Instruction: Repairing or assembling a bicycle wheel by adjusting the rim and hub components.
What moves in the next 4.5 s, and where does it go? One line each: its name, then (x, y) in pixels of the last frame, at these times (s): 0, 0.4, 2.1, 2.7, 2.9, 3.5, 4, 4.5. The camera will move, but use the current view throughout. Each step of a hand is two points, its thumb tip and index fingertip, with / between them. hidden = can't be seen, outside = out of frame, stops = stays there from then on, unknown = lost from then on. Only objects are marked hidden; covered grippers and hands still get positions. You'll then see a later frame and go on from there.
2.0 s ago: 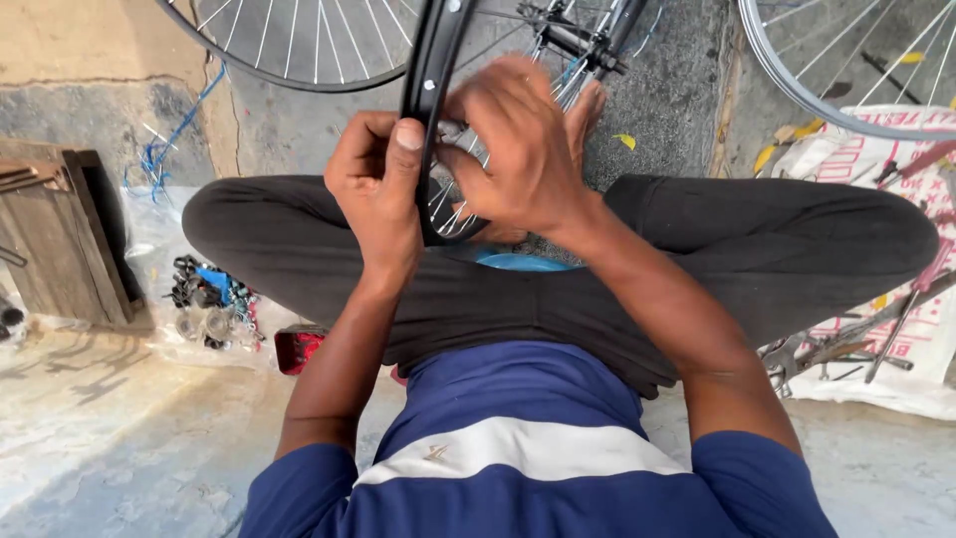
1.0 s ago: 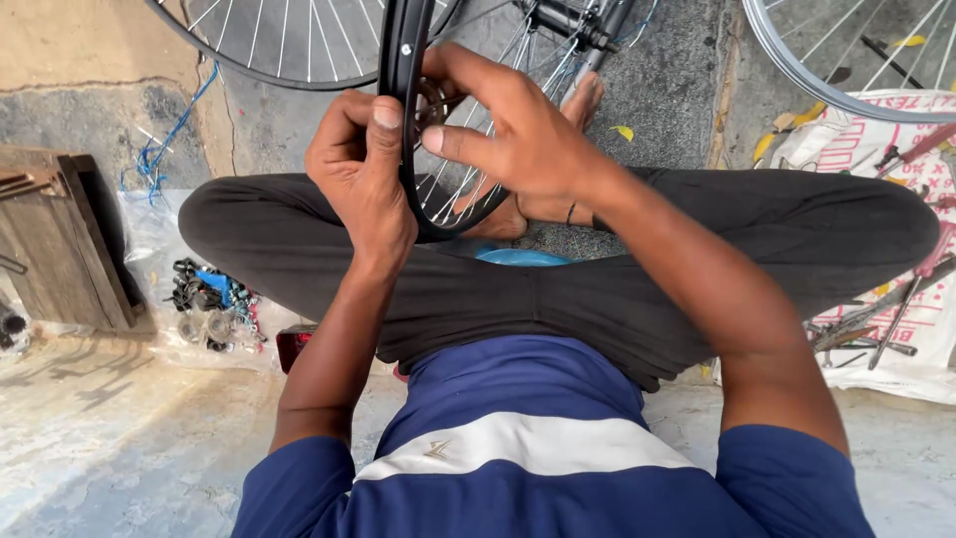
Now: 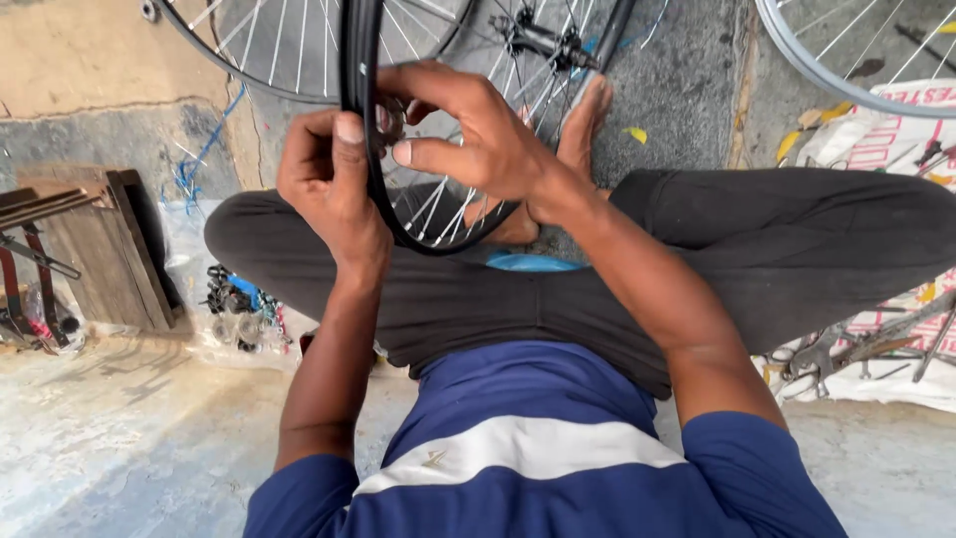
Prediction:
black-rimmed bicycle wheel: (544, 42) (537, 40) (501, 43) (531, 35) (546, 40) (529, 53) (510, 66) (516, 63)
round metal spoke wrench: (390, 120) (405, 124) hidden (411, 91) (420, 103) (462, 96) (411, 120) (422, 120)
left hand: (349, 120)/(359, 127) (360, 119)/(366, 106) (319, 97)/(338, 113) (380, 96)/(391, 118) (372, 95)/(386, 103) (382, 120)/(393, 155) (374, 119)/(386, 123) (378, 123)/(387, 138)
right hand: (412, 168)/(373, 85) (407, 134)/(419, 125) (387, 162)/(366, 116) (410, 130)/(398, 77) (411, 105)/(412, 90) (465, 118)/(476, 69) (417, 132)/(415, 111) (419, 161)/(404, 100)

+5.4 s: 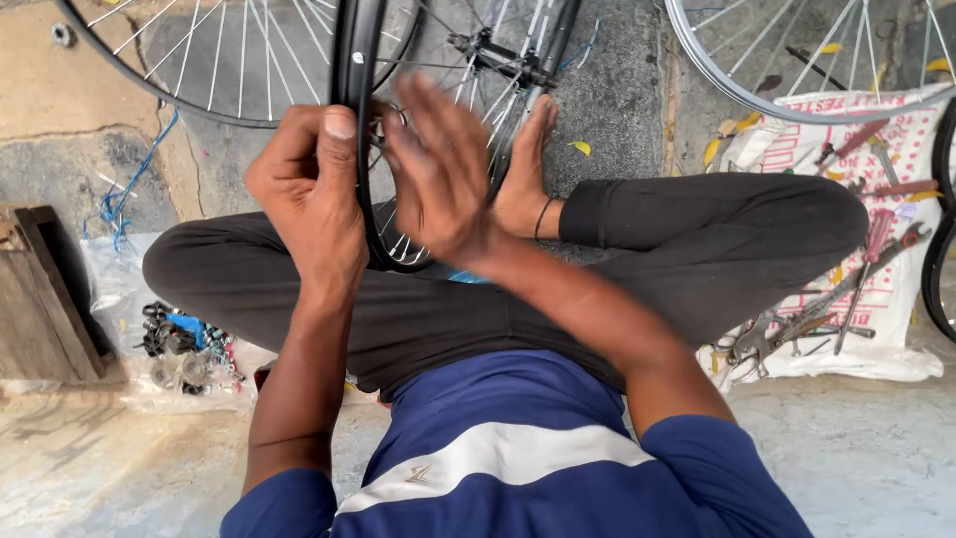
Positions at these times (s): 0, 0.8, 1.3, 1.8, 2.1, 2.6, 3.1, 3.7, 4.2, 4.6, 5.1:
black-rimmed bicycle wheel: (502, 60) (500, 70) (505, 71) (491, 93) (502, 83) (499, 82) (493, 104) (501, 80) (510, 89) (495, 94) (486, 100)
round metal spoke wrench: (382, 126) (383, 121) (389, 160) (390, 165) (383, 170) (375, 158) (398, 137) (396, 165) (380, 147) (376, 162) (379, 151)
left hand: (333, 110)/(352, 129) (342, 91)/(358, 135) (354, 169)/(354, 178) (355, 175)/(372, 162) (342, 163)/(353, 156) (339, 162)/(358, 173) (300, 122)/(335, 143) (350, 154)/(361, 162) (336, 145)/(344, 152) (342, 158)/(364, 168) (308, 104)/(333, 128)
right hand: (387, 145)/(391, 126) (383, 155)/(397, 128) (401, 197)/(380, 129) (400, 174)/(403, 121) (379, 175)/(388, 167) (377, 189)/(380, 151) (398, 168)/(407, 145) (391, 166)/(383, 147) (385, 181)/(378, 133) (389, 171)/(395, 134) (377, 163)/(388, 147)

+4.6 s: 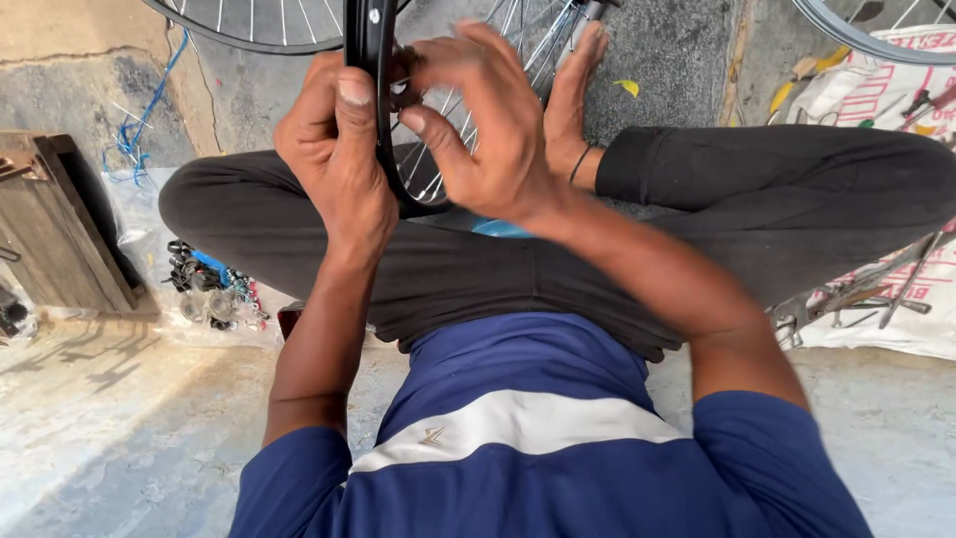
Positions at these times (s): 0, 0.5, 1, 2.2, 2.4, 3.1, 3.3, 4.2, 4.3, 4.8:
black-rimmed bicycle wheel: (547, 7) (534, 17) outside outside outside outside outside outside (548, 18) (545, 47)
round metal spoke wrench: (402, 90) (406, 78) (378, 59) (400, 48) (401, 52) (410, 71) (415, 73) (422, 82) (427, 73) (433, 87)
left hand: (364, 81)/(388, 97) (325, 13)/(354, 47) (329, 67)/(332, 71) (347, 39)/(364, 55) (361, 54)/(392, 72) (371, 62)/(382, 71) (368, 52)/(369, 63) (363, 70)/(376, 82) (387, 65)/(405, 66) (391, 61)/(408, 66)
right hand: (417, 102)/(425, 56) (403, 93)/(416, 73) (404, 95)/(388, 2) (389, 64)/(407, 33) (407, 74)/(427, 42) (402, 101)/(399, 25) (401, 77)/(408, 59) (426, 128)/(405, 44) (420, 93)/(436, 55) (442, 79)/(459, 69)

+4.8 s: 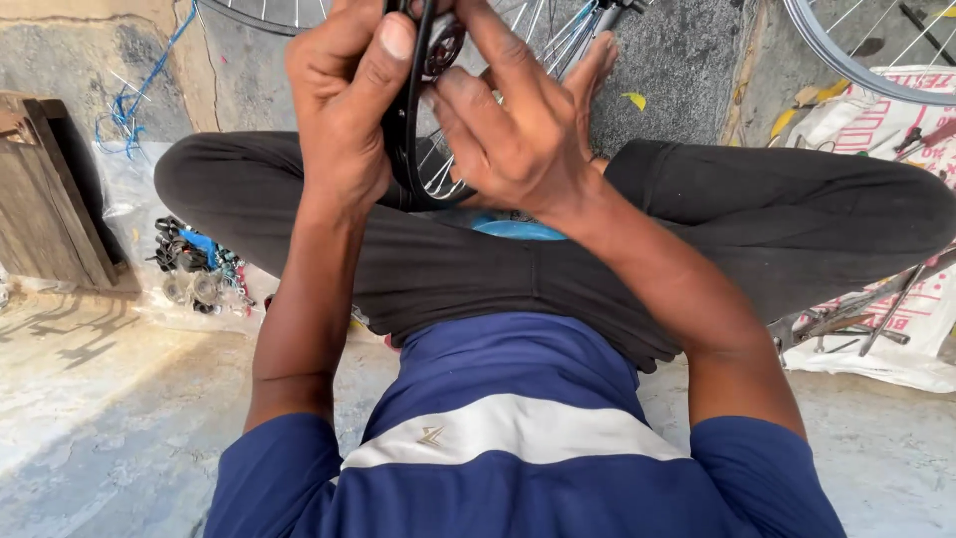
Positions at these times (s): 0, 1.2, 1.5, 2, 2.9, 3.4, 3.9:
black-rimmed bicycle wheel: (568, 7) (475, 119) outside outside outside outside outside
round metal spoke wrench: (441, 46) outside (452, 35) (429, 27) (429, 42) (420, 2) outside
left hand: (397, 11)/(415, 21) (404, 4)/(415, 57) (406, 18)/(418, 48) outside/(399, 40) outside/(368, 20) outside/(377, 19) outside/(379, 41)
right hand: (451, 39)/(471, 27) (432, 65)/(442, 12) (458, 65)/(484, 21) (439, 41)/(442, 24) (440, 55)/(452, 25) (430, 29)/outside (415, 1)/outside

